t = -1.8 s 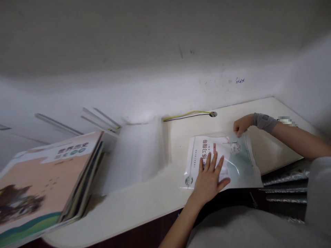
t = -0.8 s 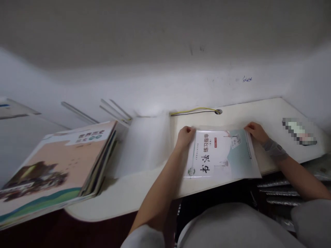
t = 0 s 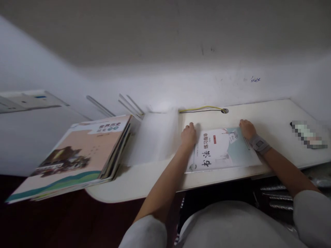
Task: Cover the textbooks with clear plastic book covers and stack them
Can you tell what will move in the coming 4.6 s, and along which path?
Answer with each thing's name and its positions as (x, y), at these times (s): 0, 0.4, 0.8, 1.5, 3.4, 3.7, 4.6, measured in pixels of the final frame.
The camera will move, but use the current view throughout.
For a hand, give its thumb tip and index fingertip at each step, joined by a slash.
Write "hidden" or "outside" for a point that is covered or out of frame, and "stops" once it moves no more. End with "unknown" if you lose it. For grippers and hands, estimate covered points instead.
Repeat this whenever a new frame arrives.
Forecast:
left hand: (193, 130)/(193, 125) (221, 145)/(212, 136) (210, 142)/(205, 134) (225, 143)/(222, 130) (195, 131)/(192, 136) (194, 133)/(195, 130) (193, 135)/(191, 135)
right hand: (241, 124)/(240, 125) (244, 125)/(241, 122) (227, 141)/(227, 132) (218, 135)/(215, 132) (244, 124)/(246, 130) (243, 126)/(244, 128) (233, 138)/(232, 131)

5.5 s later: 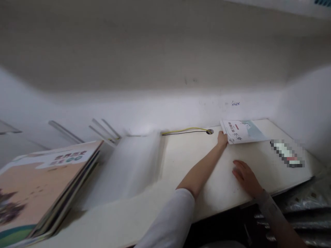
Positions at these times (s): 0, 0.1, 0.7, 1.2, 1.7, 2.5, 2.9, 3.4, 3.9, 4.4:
pink history textbook: (36, 189) (36, 189) (36, 189) (36, 189) (36, 189) (36, 189) (36, 189) (36, 189) (23, 201) (64, 165)
clear plastic book cover: hidden hidden hidden (134, 166) (130, 169) (190, 172) (205, 172) (210, 171) stops
left hand: (230, 130)/(228, 129) (231, 130)/(229, 129) (144, 159)/(139, 152) (115, 193)/(99, 188) (99, 188)/(96, 178) (218, 196)/(210, 171) (206, 197)/(198, 177) (124, 164)/(110, 151) (65, 197)/(59, 193) outside/(7, 164)
right hand: (235, 171)/(232, 162) (234, 172)/(231, 163) (236, 175)/(234, 169) (236, 175)/(235, 168) (232, 176)/(231, 169) (232, 162)/(231, 158) (244, 162)/(244, 151) (204, 215)/(198, 198) (217, 195)/(212, 179) (222, 193)/(219, 177)

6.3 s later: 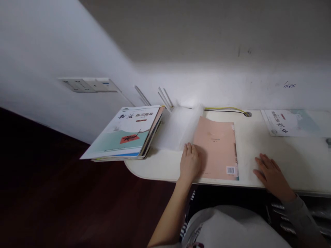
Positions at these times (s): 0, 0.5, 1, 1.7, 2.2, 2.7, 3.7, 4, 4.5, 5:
pink history textbook: (216, 149) (216, 149) (223, 146) (231, 150) (233, 150) (234, 151) (231, 151) (232, 151) (235, 147) (235, 148)
left hand: (196, 153)/(193, 146) (200, 152)/(197, 144) (255, 176)/(251, 154) (265, 176)/(261, 159) (270, 174)/(266, 158) (271, 183)/(268, 167) (257, 139)/(256, 129) (258, 137)/(258, 127) (263, 173)/(257, 150) (267, 174)/(263, 151)
right hand: (256, 171)/(256, 160) (255, 171)/(255, 160) (261, 167)/(263, 156) (273, 165)/(270, 152) (278, 163)/(278, 152) (271, 164)/(271, 152) (266, 165)/(264, 157) (266, 165)/(264, 157) (271, 163)/(272, 152) (272, 164)/(270, 154)

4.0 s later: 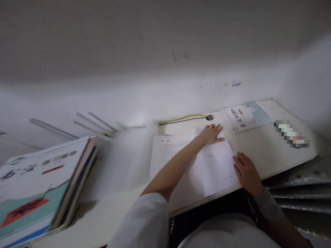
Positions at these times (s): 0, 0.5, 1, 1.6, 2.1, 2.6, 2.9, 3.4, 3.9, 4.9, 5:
pink history textbook: (199, 165) (199, 161) (200, 161) (201, 161) (203, 160) (205, 159) (205, 160) (206, 160) (209, 159) (214, 159) (215, 159)
left hand: (224, 139)/(223, 128) (233, 177)/(226, 153) (237, 177)/(231, 153) (241, 175)/(234, 148) (238, 169)/(228, 148) (239, 170)/(231, 147) (237, 169)/(231, 147) (182, 175)/(169, 160) (184, 175)/(173, 159) (186, 184)/(172, 165) (186, 184)/(173, 166)
right hand: (236, 166)/(233, 158) (239, 162)/(239, 150) (241, 163)/(238, 153) (241, 163)/(238, 152) (241, 163)/(239, 152) (241, 164)/(238, 153) (239, 164)/(233, 154) (237, 167)/(232, 156) (238, 167)/(235, 156) (243, 165)/(238, 155) (243, 165)/(239, 155)

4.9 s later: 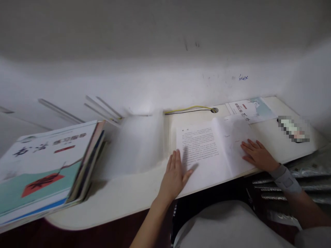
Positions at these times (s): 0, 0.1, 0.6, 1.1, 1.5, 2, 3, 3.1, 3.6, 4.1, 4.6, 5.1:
pink history textbook: (218, 149) (219, 149) (218, 149) (218, 148) (219, 148) (220, 147) (218, 147) (218, 147) (213, 146) (246, 144) (242, 144) (243, 144)
left hand: (191, 170)/(178, 152) (191, 170)/(180, 152) (190, 167)/(181, 153) (189, 167)/(179, 153) (190, 167)/(178, 154) (189, 167)/(177, 154) (181, 157)/(177, 149) (182, 155)/(177, 146) (210, 158)/(199, 139) (203, 167)/(196, 154) (231, 157)/(221, 144) unknown
right hand: (245, 156)/(240, 147) (245, 156)/(241, 146) (227, 150)/(225, 136) (228, 148)/(227, 134) (228, 146)/(228, 134) (235, 158)/(234, 145) (217, 164)/(215, 152) (216, 164)/(215, 152) (212, 147)/(212, 151) (263, 138)/(259, 136) (262, 139)/(260, 136) (260, 138)/(258, 136)

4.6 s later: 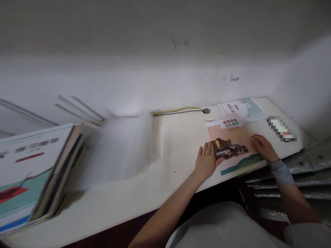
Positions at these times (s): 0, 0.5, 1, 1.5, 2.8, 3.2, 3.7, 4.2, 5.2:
pink history textbook: (234, 145) (235, 144) (234, 144) (227, 145) (222, 146) (223, 147) (224, 145) (224, 145) (219, 146)
clear plastic book cover: (199, 149) (199, 149) (199, 149) (192, 152) (185, 154) stops
right hand: (254, 139)/(251, 137) (252, 138)/(250, 136) (225, 153)/(218, 139) (205, 161)/(200, 148) (198, 158)/(198, 144) (196, 148)/(195, 141) (190, 140)/(188, 129) (192, 141)/(189, 131) (201, 189)/(195, 174)

